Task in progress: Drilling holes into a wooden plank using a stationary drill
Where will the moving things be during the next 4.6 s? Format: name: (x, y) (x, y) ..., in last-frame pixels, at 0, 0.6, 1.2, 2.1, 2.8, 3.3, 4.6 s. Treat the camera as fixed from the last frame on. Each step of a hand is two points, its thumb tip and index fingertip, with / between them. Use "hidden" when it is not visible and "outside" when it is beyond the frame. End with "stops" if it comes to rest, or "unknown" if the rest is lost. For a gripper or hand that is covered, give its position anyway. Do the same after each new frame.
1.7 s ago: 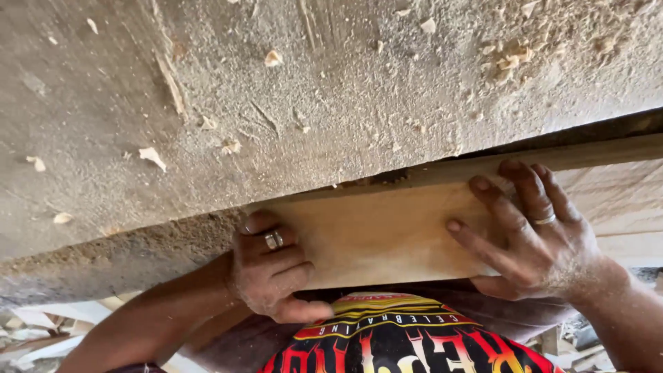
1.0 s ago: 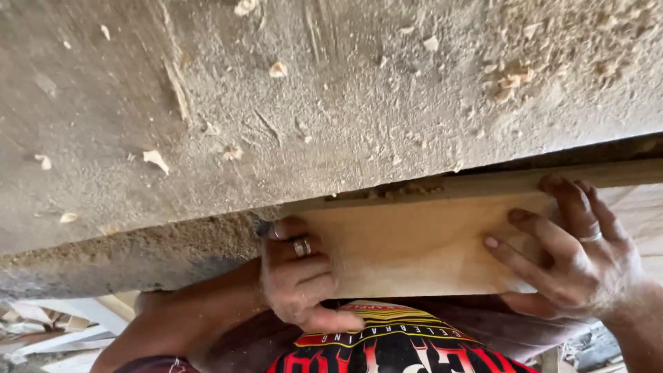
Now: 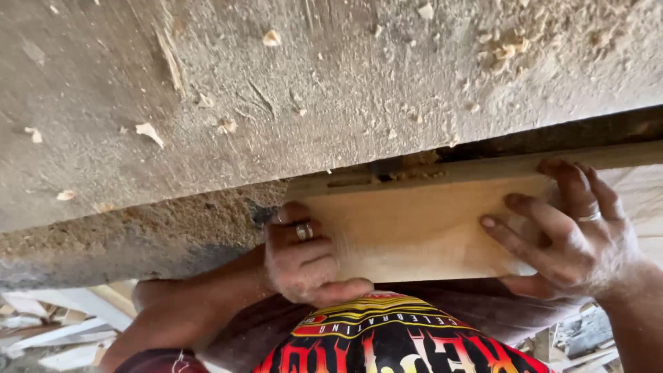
long pale wooden plank: (466, 220) (475, 231) (484, 227) (519, 278) (557, 310) (482, 303) (372, 268)
left hand: (370, 291)/(348, 278) (374, 293)/(340, 282) (389, 293)/(346, 284) (418, 315)/(388, 276) (372, 305)/(325, 225) (279, 331)/(233, 267) (271, 305)/(229, 268)
right hand: (498, 275)/(489, 224) (504, 280)/(498, 224) (504, 271)/(503, 220) (520, 295)/(499, 257) (473, 303)/(440, 283) (367, 338)/(336, 323) (598, 199)/(630, 191)

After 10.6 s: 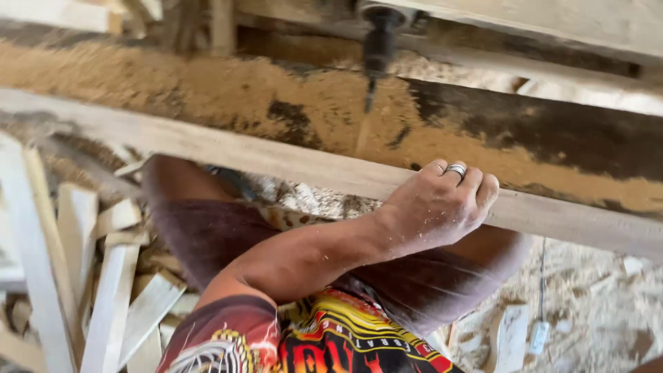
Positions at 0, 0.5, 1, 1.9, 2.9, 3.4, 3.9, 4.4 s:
long pale wooden plank: (326, 171) (295, 184) (273, 155) (313, 165) (244, 152) (297, 155) (318, 155) (319, 154)
left hand: (485, 188)/(479, 181) (285, 199)/(274, 157) (198, 169)/(175, 117) (258, 109)/(234, 101) (240, 107)/(218, 96) (272, 194)/(281, 125) (299, 189)/(305, 136) (299, 179)/(300, 133)

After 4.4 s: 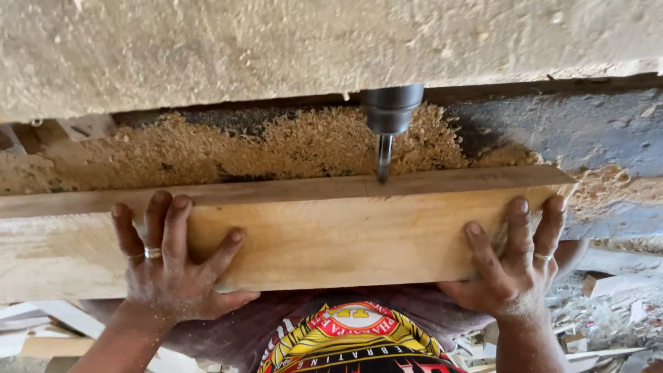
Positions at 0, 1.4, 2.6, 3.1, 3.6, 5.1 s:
long pale wooden plank: (285, 236) (295, 252) (283, 247) (281, 245) (277, 250) (261, 242)
left hand: (263, 288)/(244, 229) (230, 295)/(201, 233) (235, 295)/(202, 232) (229, 291)/(201, 230) (232, 299)/(200, 225) (267, 298)/(246, 199)
right hand: (436, 255)/(466, 220) (409, 261)/(427, 241) (418, 265)/(435, 239) (415, 263)/(433, 236) (414, 264)/(442, 236) (431, 253)/(454, 229)

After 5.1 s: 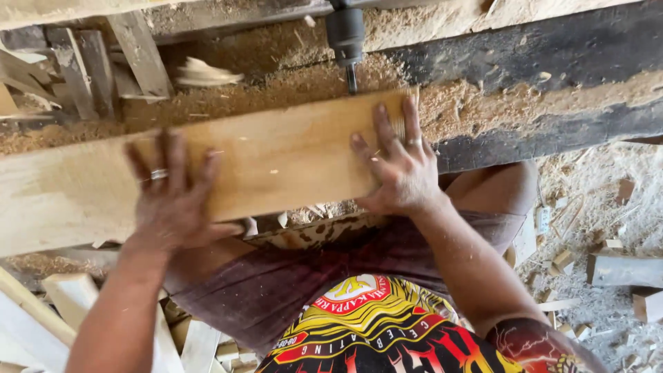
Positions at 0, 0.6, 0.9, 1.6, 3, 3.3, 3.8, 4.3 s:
long pale wooden plank: (223, 169) (202, 184) (198, 155) (191, 170) (181, 176) (177, 172) (178, 170) (180, 181)
left hand: (242, 235)/(213, 147) (310, 186)/(335, 132) (316, 182)/(331, 106) (283, 205)/(288, 125) (261, 170)/(253, 164) (257, 212)/(266, 212) (276, 213)/(283, 207) (284, 196)/(286, 193)
right hand: (357, 173)/(350, 132) (352, 175)/(330, 140) (344, 165)/(336, 114) (367, 167)/(369, 96) (357, 166)/(358, 105) (361, 165)/(361, 104) (363, 163)/(365, 101) (358, 167)/(365, 115)

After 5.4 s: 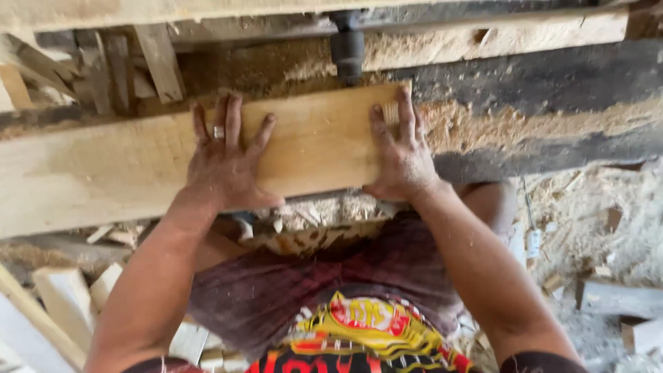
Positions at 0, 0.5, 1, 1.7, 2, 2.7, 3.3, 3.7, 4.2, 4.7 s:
long pale wooden plank: (207, 161) (198, 164) (209, 150) (201, 147) (211, 137) (245, 162) (272, 153) (270, 159) (269, 160) (274, 156)
left hand: (279, 206)/(273, 117) (282, 207)/(278, 123) (280, 196)/(272, 110) (279, 191)/(275, 108) (281, 182)/(280, 99) (323, 202)/(321, 136) (288, 192)/(288, 146) (286, 185)/(288, 144) (285, 174)/(288, 138) (289, 174)/(292, 135)
right hand: (361, 181)/(377, 98) (372, 181)/(377, 112) (365, 149)/(371, 87) (367, 162)/(375, 88) (372, 159)/(375, 82) (393, 178)/(403, 128) (391, 164)/(406, 113) (391, 168)/(411, 122) (396, 171)/(415, 125) (399, 169)/(415, 123)

